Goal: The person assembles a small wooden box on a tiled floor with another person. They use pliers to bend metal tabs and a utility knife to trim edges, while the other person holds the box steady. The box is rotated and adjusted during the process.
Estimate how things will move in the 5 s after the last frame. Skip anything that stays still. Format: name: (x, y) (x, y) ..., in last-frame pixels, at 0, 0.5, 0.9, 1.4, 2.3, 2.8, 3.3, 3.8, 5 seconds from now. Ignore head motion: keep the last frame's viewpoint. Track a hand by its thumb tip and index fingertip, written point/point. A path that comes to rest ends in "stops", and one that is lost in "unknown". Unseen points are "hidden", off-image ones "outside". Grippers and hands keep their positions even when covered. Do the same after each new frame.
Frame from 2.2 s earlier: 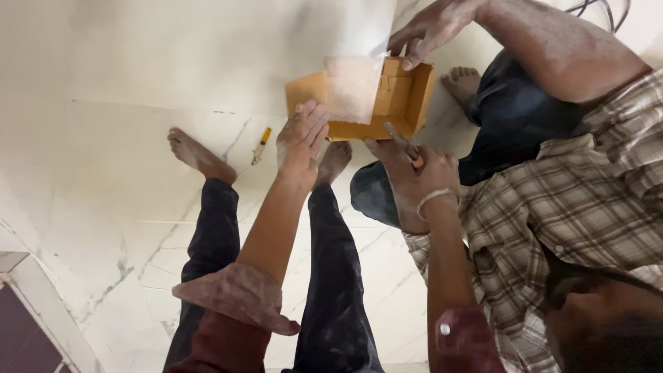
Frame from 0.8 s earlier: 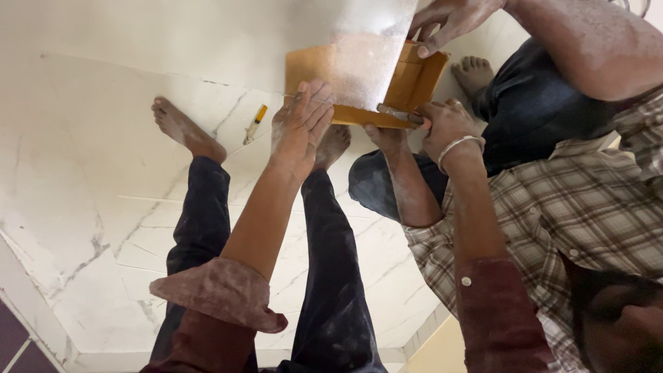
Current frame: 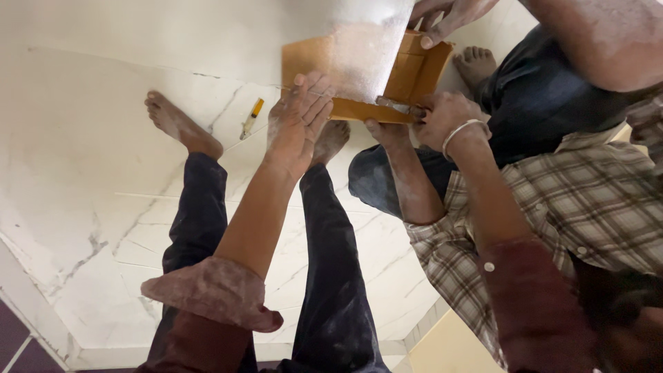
orange-handled pliers: (410, 110) (411, 115) (410, 146) (388, 138) (428, 79) (412, 69) (415, 67) (418, 67) (411, 101)
left hand: (298, 78)/(318, 75) (299, 79)/(316, 76) (298, 82)/(317, 78) (296, 84)/(318, 81) (274, 97)/(290, 95) (271, 98)/(290, 96) (272, 98)/(292, 97) (274, 100)/(294, 97) (272, 109)/(291, 104)
right hand: (417, 123)/(419, 108) (416, 125)/(416, 111) (404, 163)/(406, 157) (371, 153)/(368, 127) (441, 100)/(434, 80) (427, 85)/(422, 69) (421, 82)/(423, 70) (424, 79)/(427, 63) (421, 124)/(423, 129)

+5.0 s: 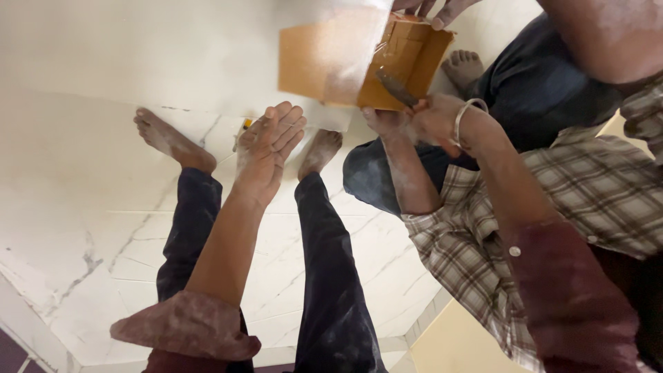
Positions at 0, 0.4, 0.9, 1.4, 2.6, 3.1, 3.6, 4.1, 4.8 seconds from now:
orange-handled pliers: (408, 98) (413, 85) (416, 71) (419, 69) (411, 75) (418, 87) (418, 75) (421, 72) (419, 96)
left hand: (269, 112)/(288, 107) (270, 112)/(289, 109) (272, 115)/(292, 110) (276, 117)/(295, 111) (280, 115)/(301, 110) (286, 110)/(306, 105) stops
right hand: (419, 121)/(421, 126) (427, 109)/(423, 96) (429, 91)/(420, 80) (419, 84)/(423, 73) (406, 100)/(404, 97) (454, 149)/(440, 131) (427, 91)/(439, 90) (427, 83)/(439, 81) (430, 150)/(427, 144)

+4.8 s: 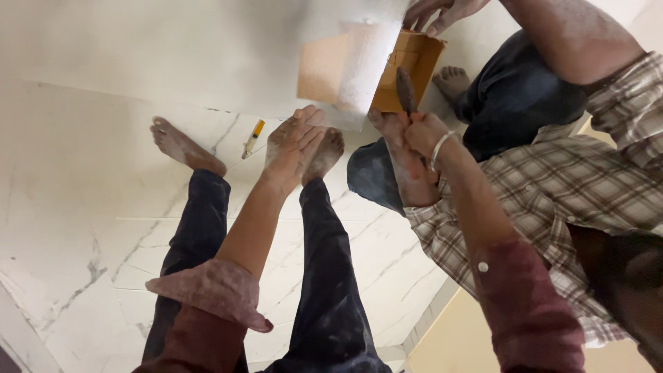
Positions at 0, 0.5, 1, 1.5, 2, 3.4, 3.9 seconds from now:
orange-handled pliers: (409, 104) (349, 189) (349, 160) (348, 158) (348, 158) (347, 152) (335, 165)
right hand: (421, 150)/(418, 145) (329, 202)/(333, 187) (340, 167)/(335, 162) (338, 159)/(337, 158) (336, 163)/(336, 160) (329, 155)/(330, 140) (320, 183)/(312, 166)

